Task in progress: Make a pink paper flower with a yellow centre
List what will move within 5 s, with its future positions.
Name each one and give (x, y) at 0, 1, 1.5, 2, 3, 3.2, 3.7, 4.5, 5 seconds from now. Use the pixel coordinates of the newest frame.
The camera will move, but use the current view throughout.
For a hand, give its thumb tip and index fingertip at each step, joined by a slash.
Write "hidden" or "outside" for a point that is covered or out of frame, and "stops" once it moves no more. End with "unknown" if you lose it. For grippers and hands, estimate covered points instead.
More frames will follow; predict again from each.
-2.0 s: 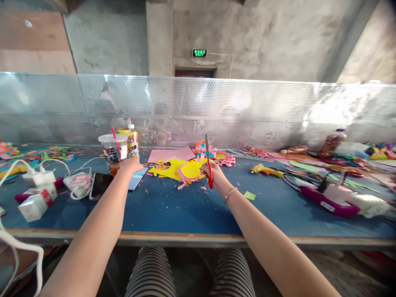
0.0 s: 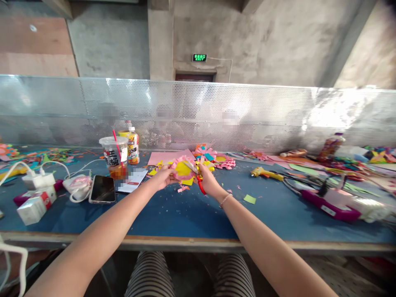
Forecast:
red-handled scissors: (198, 177) (204, 167) (211, 163) (204, 173) (202, 172) stops
pink paper ring flower with large yellow centre: (184, 169) (182, 174) (186, 167) (175, 156) (179, 160) stops
left hand: (180, 173)/(179, 167) (175, 171)/(175, 162) (183, 174)/(181, 167) (171, 163)/(169, 160) (177, 165)/(174, 162) (177, 165)/(173, 162) (176, 165)/(173, 162) (174, 165)/(172, 162) (172, 164)/(172, 161)
right hand: (194, 178)/(196, 173) (196, 174)/(199, 173) (201, 169)/(205, 168) (196, 168)/(199, 175) (194, 171)/(198, 178) (194, 171)/(199, 178) (193, 172)/(200, 179) (193, 172)/(201, 180) (196, 170)/(200, 177)

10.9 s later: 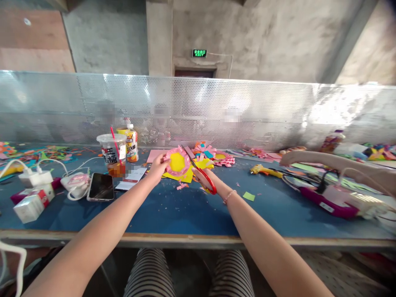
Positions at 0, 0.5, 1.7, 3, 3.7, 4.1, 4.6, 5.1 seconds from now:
pink paper ring flower with large yellow centre: (177, 163) (173, 165) (176, 165) (175, 165) (173, 165) (174, 166) (174, 167) (175, 172)

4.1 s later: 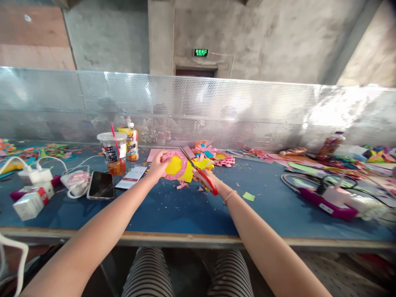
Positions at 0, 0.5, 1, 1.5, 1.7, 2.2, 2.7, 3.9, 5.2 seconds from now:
red-handled scissors: (197, 169) (196, 169) (198, 167) (195, 173) (200, 166) (205, 161) (205, 161) (202, 162) (231, 157)
pink paper ring flower with large yellow centre: (174, 165) (175, 166) (176, 172) (181, 180) (185, 174) (185, 166) (184, 164) (183, 167) (181, 181)
left hand: (171, 158)/(172, 154) (172, 159)/(172, 155) (174, 164)/(175, 158) (182, 169)/(184, 164) (179, 163)/(184, 162) (178, 165)/(178, 164) (178, 164)/(177, 162) (179, 165)/(179, 162) (177, 178)/(177, 170)
right hand: (192, 170)/(199, 179) (191, 172)/(198, 181) (191, 170)/(198, 176) (189, 176)/(195, 176) (193, 171)/(197, 172) (196, 163)/(200, 167) (195, 166)/(199, 166) (196, 170)/(199, 168) (229, 157)/(229, 159)

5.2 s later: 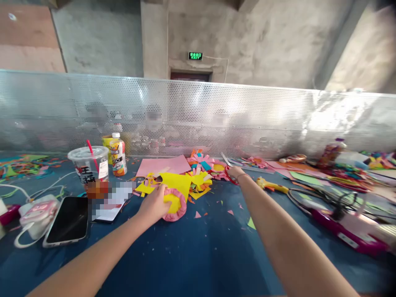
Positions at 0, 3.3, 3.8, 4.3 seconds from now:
ruffled pink flower with small yellow centre: (218, 169) hidden (170, 151) (170, 151)

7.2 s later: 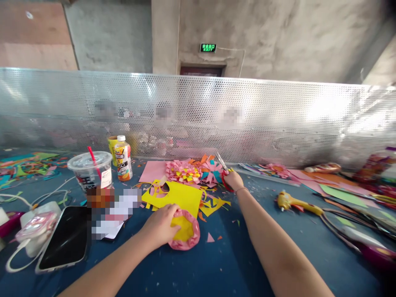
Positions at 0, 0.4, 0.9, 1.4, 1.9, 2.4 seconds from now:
red-handled scissors: (225, 168) (222, 157) (199, 169) (223, 169) (219, 165) hidden
blue and pink paper flower: (212, 172) (209, 156) (193, 172) (198, 176) stops
pink and orange paper flower: (206, 159) (206, 159) (206, 159) (206, 159) (210, 170) hidden
right hand: (225, 174)/(225, 176) (220, 161)/(220, 157) (202, 177)/(199, 173) (221, 172)/(226, 175) (216, 171)/(217, 171) unknown

